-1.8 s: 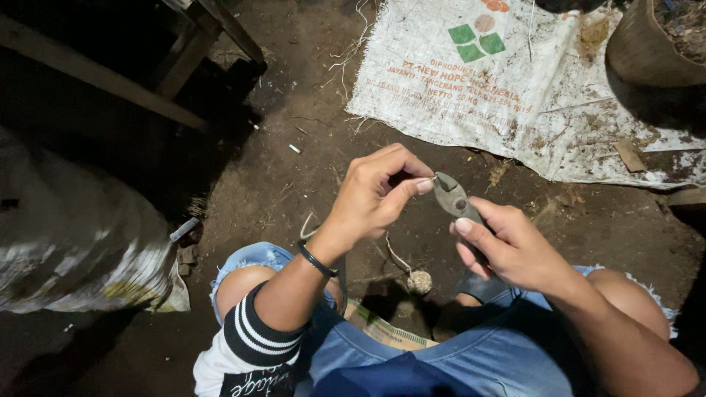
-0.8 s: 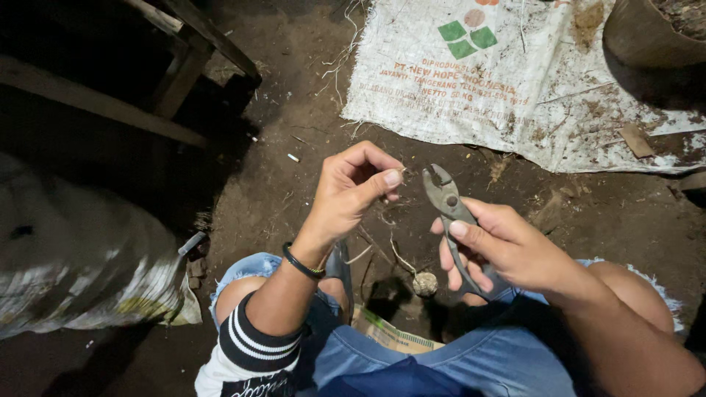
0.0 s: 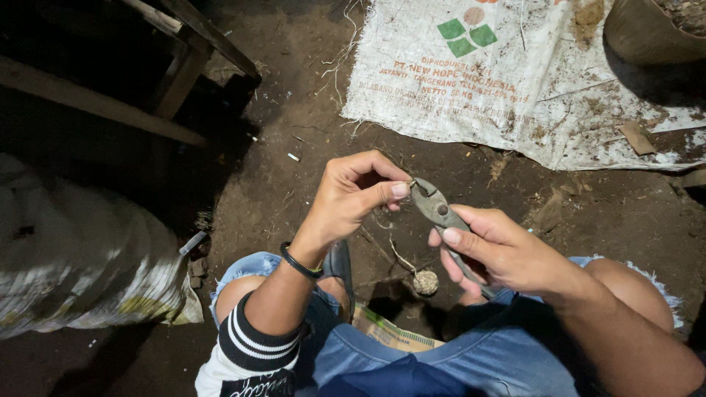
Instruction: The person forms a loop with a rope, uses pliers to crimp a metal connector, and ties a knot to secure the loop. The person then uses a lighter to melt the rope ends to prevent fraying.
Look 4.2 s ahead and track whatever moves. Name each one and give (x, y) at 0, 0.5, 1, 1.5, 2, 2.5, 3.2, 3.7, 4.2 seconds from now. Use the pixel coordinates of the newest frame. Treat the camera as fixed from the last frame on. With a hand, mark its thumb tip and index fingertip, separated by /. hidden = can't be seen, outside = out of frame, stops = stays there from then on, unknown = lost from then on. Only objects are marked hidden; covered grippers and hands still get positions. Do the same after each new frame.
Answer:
grey metal slip-joint pliers: (441, 214) (449, 224) (455, 228) (454, 222) (493, 152) (524, 145) (471, 180) (458, 194) (461, 193)
stiff twine-wrapped rope loop: hidden hidden hidden (288, 199) (368, 204) (363, 207) (402, 278) (421, 273) (419, 276)
left hand: (402, 188)/(403, 183) (409, 197)/(409, 194) (415, 202)/(413, 200) (400, 184)/(399, 177) (215, 153)/(223, 150) (161, 152)/(160, 140) (404, 197)/(404, 197) (415, 210)/(412, 210) (419, 220)/(417, 218)
right hand: (446, 232)/(433, 245) (455, 241)/(455, 261) (470, 246)/(468, 268) (465, 239)/(438, 238) (473, 153)/(471, 164) (499, 140)/(506, 138) (453, 209)/(451, 197) (441, 221)/(434, 217) (445, 225)/(440, 226)

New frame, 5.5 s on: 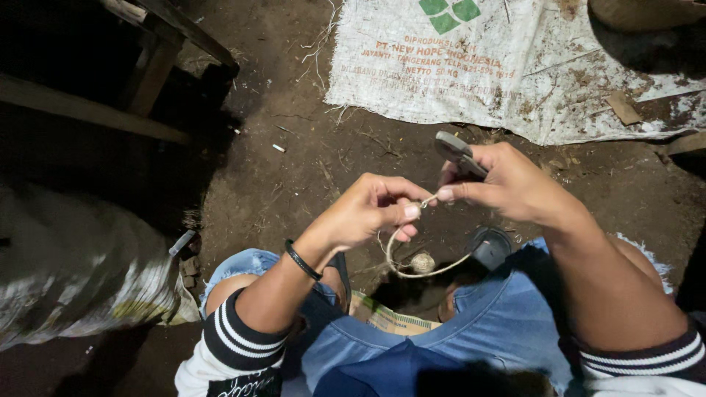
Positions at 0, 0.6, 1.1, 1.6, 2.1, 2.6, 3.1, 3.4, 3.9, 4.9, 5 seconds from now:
grey metal slip-joint pliers: (463, 158) (511, 108) (440, 163) (424, 174) (428, 180) (428, 188) (420, 184) (422, 177) (421, 176) (415, 177) (414, 177)
stiff twine-wrapped rope loop: (419, 248) (436, 207) (391, 127) (378, 127) (375, 134) (373, 145) (372, 140) (415, 139) (394, 135) (338, 137) (337, 136)
left hand: (417, 213)/(432, 205) (410, 200)/(424, 184) (392, 175)/(397, 147) (399, 186)/(406, 150) (401, 189)/(409, 155) (398, 195)/(410, 162) (392, 186)/(404, 156) (388, 177)/(402, 154) (391, 180)/(401, 150) (389, 185)/(399, 157) (388, 185)/(398, 156)
right hand: (445, 200)/(447, 190) (481, 124)/(473, 132) (466, 195)/(447, 148) (451, 195)/(430, 152) (444, 199)/(432, 171) (435, 208)/(432, 197) (430, 201)/(422, 185) (432, 202)/(417, 179) (430, 200)/(415, 171) (431, 194)/(423, 173) (433, 192)/(424, 172)

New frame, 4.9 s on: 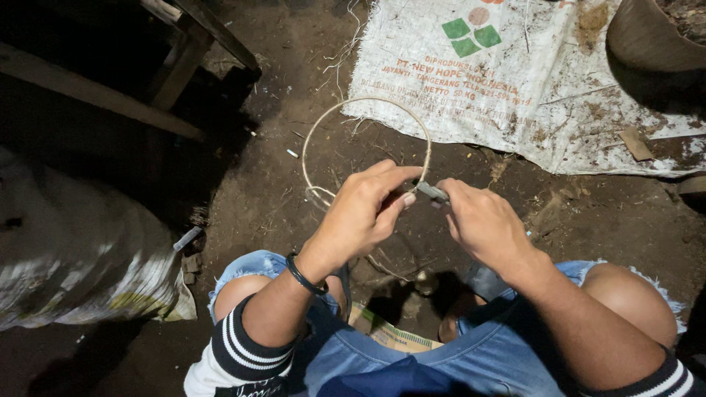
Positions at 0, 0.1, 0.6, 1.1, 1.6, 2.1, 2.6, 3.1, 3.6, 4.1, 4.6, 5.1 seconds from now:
grey metal slip-joint pliers: (434, 193) (432, 193) (435, 199) (434, 198) (436, 196) (437, 204) (442, 204) (448, 213) (440, 199) (446, 190) (458, 179) (465, 173)
stiff twine-wrapped rope loop: (366, 148) (365, 147) (361, 150) (358, 152) (393, 147) (411, 158) (406, 157) (408, 160) (412, 154) (405, 134) (407, 138) (396, 154)
left hand: (411, 198)/(423, 172) (410, 198)/(423, 172) (410, 200)/(423, 176) (411, 201)/(424, 179) (414, 198)/(429, 173) (417, 204)/(434, 181) (419, 209)/(436, 185) (425, 218)/(443, 190) (424, 203)/(439, 177) (404, 181)/(415, 155) (397, 174)/(407, 151) (396, 173)/(400, 147)
right hand: (448, 211)/(442, 190) (450, 210)/(442, 189) (441, 223)/(442, 203) (434, 215)/(436, 200) (441, 211)/(429, 189) (440, 213)/(421, 181) (443, 213)/(428, 183) (421, 226)/(415, 208) (412, 212)/(410, 195) (434, 207)/(431, 192) (445, 195)/(446, 182) (434, 201)/(441, 192)

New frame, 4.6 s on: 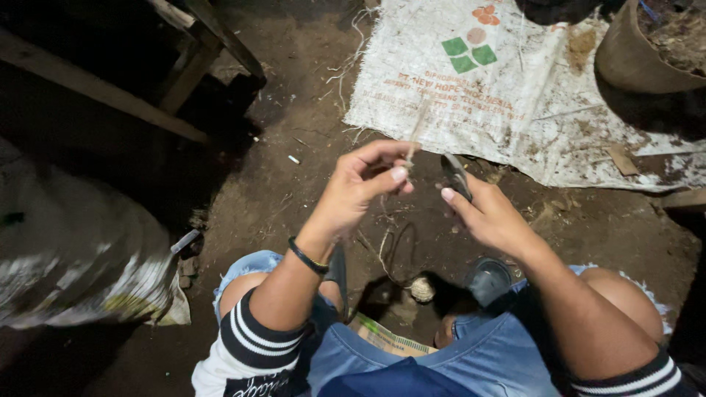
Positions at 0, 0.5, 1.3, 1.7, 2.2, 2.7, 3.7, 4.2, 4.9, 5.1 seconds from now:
grey metal slip-joint pliers: (457, 180) (466, 173) (485, 163) (491, 164) (461, 175) (445, 178) outside outside outside hidden
stiff twine-wrapped rope loop: (413, 138) (400, 154) (390, 147) (367, 149) (393, 157) (419, 151) (407, 155) (410, 160) (361, 131) (364, 134)
left hand: (402, 171)/(412, 150) (401, 171)/(404, 147) (394, 164)/(396, 150) (397, 173)/(384, 168) (418, 203)/(381, 194) (411, 197)/(386, 193) (401, 182)/(375, 182) (408, 186)/(383, 185) (362, 161)/(333, 173) (358, 166)/(329, 179)
right hand: (445, 195)/(445, 184) (436, 199)/(442, 191) (446, 190)/(455, 172) (451, 188)/(462, 171) (436, 200)/(443, 178) (443, 200)/(447, 175) outside outside outside outside

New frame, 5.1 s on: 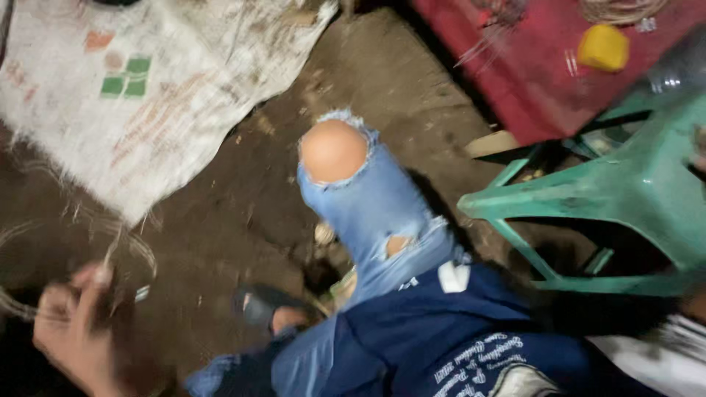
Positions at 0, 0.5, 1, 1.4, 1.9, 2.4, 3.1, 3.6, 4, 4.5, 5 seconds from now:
stiff twine-wrapped rope loop: (66, 259) (98, 244) (67, 262) (37, 258) (53, 247) (66, 240) (64, 240) (69, 241) (62, 256) (135, 246) (97, 235)
black and orange cutting pliers: hidden hidden (267, 182) (128, 270) (114, 256) (131, 243) (150, 240) (189, 237) (180, 194) (261, 170) (278, 188)
left hand: (106, 280)/(93, 322) (164, 249)/(139, 290) (145, 258)/(120, 298) (110, 252)/(96, 290) (111, 248)/(102, 280) (121, 248)/(114, 272) (122, 252)/(111, 284) (140, 256)/(122, 292) (135, 271)/(123, 289) (158, 276)/(147, 304) (101, 267)/(96, 297)
right hand: (601, 137)/(609, 108) (480, 113)/(474, 92) (306, 181)/(293, 180) (210, 247)/(193, 247) (204, 246)/(190, 249) (206, 240)/(212, 250) (230, 254)/(221, 253) (254, 267)/(251, 255) (232, 228)/(234, 217) (283, 185)/(286, 169) (299, 198)/(295, 181)

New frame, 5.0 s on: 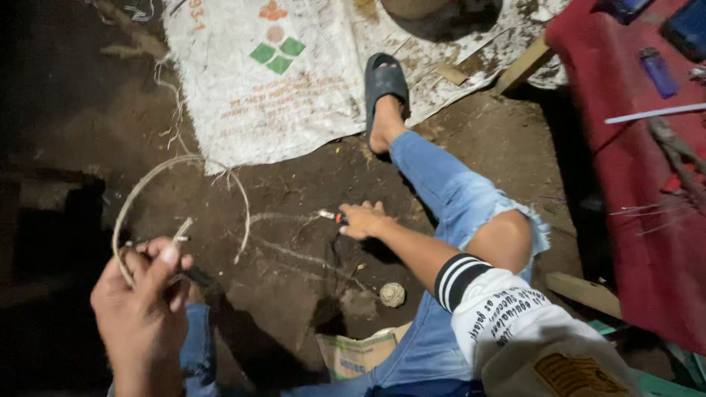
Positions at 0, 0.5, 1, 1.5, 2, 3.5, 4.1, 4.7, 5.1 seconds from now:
stiff twine-wrapped rope loop: (182, 212) (175, 219) (19, 248) (11, 216) (235, 206) (183, 251) (185, 245) (197, 228) (191, 231)
black and orange cutting pliers: (338, 217) (350, 221) (353, 231) stops
left hand: (169, 247)/(151, 279) (173, 255)/(160, 273) (8, 274)/outside (31, 258)/(20, 262) (253, 227)/(246, 228) (249, 268)/(234, 194) (262, 262)/(236, 195) (273, 260)/(274, 220) (271, 262)/(274, 220)
right hand: (345, 230)/(347, 210) (358, 226)/(356, 211) (274, 271)/(281, 286) (346, 243)/(344, 229) (276, 234)/(257, 213) (290, 218)/(278, 210) (288, 221)/(279, 222) (297, 228)/(282, 224) (297, 230)/(284, 225)

